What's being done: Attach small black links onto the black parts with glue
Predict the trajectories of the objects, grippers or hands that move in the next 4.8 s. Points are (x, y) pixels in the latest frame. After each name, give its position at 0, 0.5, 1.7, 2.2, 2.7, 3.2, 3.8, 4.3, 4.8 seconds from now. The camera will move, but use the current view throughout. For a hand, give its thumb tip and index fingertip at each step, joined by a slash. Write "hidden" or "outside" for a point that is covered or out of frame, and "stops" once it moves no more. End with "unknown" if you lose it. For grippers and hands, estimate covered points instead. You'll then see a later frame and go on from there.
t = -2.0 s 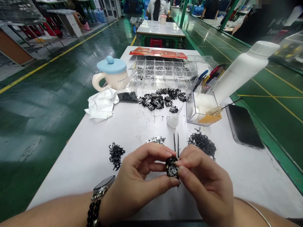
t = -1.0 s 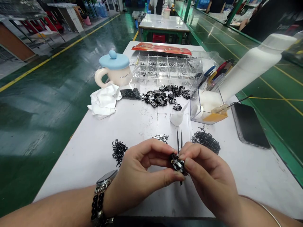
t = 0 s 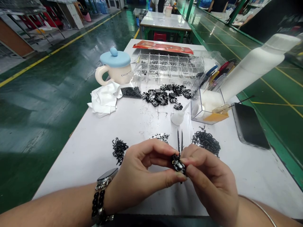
left hand: (180, 183)/(176, 158) (180, 180)/(177, 159) (180, 177)/(179, 159) (180, 175)/(179, 157) (181, 176)/(179, 159) (181, 178)/(178, 158) (181, 177)/(178, 158) stops
right hand: (191, 167)/(188, 168) (187, 161)/(185, 164) (186, 164)/(183, 165) (184, 161)/(182, 161) (186, 160)/(182, 163) (188, 161)/(183, 164) (188, 158)/(186, 162) stops

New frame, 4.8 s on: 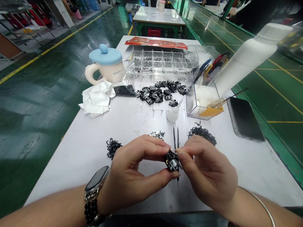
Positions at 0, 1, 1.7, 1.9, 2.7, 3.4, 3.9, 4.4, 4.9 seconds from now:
black and silver part assembly: (172, 161) (171, 161) (171, 162) (171, 162) (172, 167) (176, 160) (175, 161) (177, 162) (178, 160)
left hand: (174, 174)/(174, 154) (173, 174)/(174, 156) (174, 175)/(171, 155) (175, 176)/(170, 157) (173, 178)/(174, 160) (176, 175)/(179, 153) (177, 177)/(178, 151) (173, 167)/(179, 144) (164, 171)/(179, 151)
right hand: (182, 154)/(179, 158) (182, 159)/(180, 163) (180, 158)/(177, 163) (181, 160)/(177, 164) (188, 179)/(178, 175) (192, 178)/(184, 169) (188, 162)/(184, 164) (178, 173)/(174, 154) (180, 164)/(178, 154)

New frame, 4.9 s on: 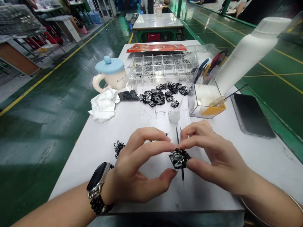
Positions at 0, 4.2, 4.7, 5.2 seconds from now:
black and silver part assembly: (179, 158) (165, 155) (165, 154) (166, 157)
thin metal rod: (231, 95) hidden (237, 93) (229, 128)
left hand: (167, 169)/(178, 148) (161, 153)/(165, 157) stops

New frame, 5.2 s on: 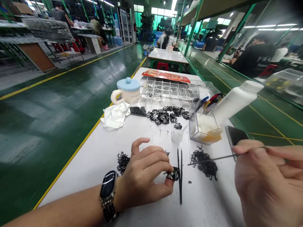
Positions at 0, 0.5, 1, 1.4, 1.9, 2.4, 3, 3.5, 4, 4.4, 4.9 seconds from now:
black and silver part assembly: (173, 174) (175, 176) (174, 176) (176, 179) (177, 181) (176, 180) (176, 184) (176, 186) stops
thin metal rod: (226, 157) (202, 165) (199, 165) (222, 148) (243, 130) hidden hidden hidden hidden hidden hidden
left hand: (170, 170)/(173, 174) (171, 175)/(171, 177) (169, 174)/(171, 175) (171, 175)/(177, 179) (172, 177)/(178, 180) (170, 176)/(176, 181) (169, 176)/(174, 179) (170, 178)/(174, 182) stops
right hand: (247, 153)/(275, 154) (225, 158)/(242, 157) (225, 156)/(241, 155) unknown

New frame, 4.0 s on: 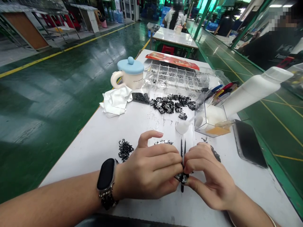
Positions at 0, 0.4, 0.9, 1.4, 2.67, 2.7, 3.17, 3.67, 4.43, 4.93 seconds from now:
black and silver part assembly: (182, 178) (182, 178) (181, 178) (181, 178) (187, 181) (187, 181) (194, 174) (185, 165) (179, 160) (179, 160)
black tweezers: (183, 161) (183, 161) (183, 161) (183, 161) (183, 161) (183, 161) (183, 161) (183, 161) (191, 168) (237, 173)
left hand: (177, 172)/(180, 173) (177, 171)/(180, 173) (176, 170)/(180, 172) (177, 172)/(179, 175) (180, 177)/(188, 173) (180, 177)/(187, 173) (181, 181)/(192, 151) (186, 173)/(188, 160) (184, 164)/(178, 158) (183, 165)/(177, 159)
right hand: (189, 175)/(188, 175) (189, 174)/(187, 174) (189, 174)/(186, 174) (188, 176)/(187, 174) (200, 178)/(195, 183) (200, 179)/(195, 184) (215, 192)/(199, 187) (203, 184)/(197, 186) (199, 157)/(189, 155) (210, 166)/(220, 170)

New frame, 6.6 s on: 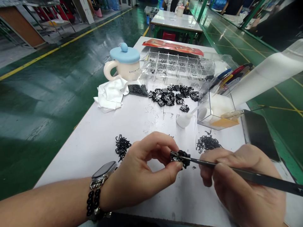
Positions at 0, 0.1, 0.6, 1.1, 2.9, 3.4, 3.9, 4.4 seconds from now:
black and silver part assembly: (180, 158) (180, 159) (180, 160) (180, 162) (176, 157) (178, 160) (187, 171) (184, 172)
black tweezers: (241, 173) (241, 173) (240, 165) (236, 160) hidden (186, 162) stops
left hand: (179, 164)/(179, 154) (178, 165)/(177, 159) (178, 167)/(175, 159) (178, 171)/(178, 163) (173, 165)/(174, 153) (179, 167)/(172, 158) (187, 164)/(180, 158) (189, 163)/(174, 155)
right hand: (216, 165)/(228, 172) (216, 165)/(230, 173) (217, 160)/(224, 165) (218, 157)/(227, 164) unknown

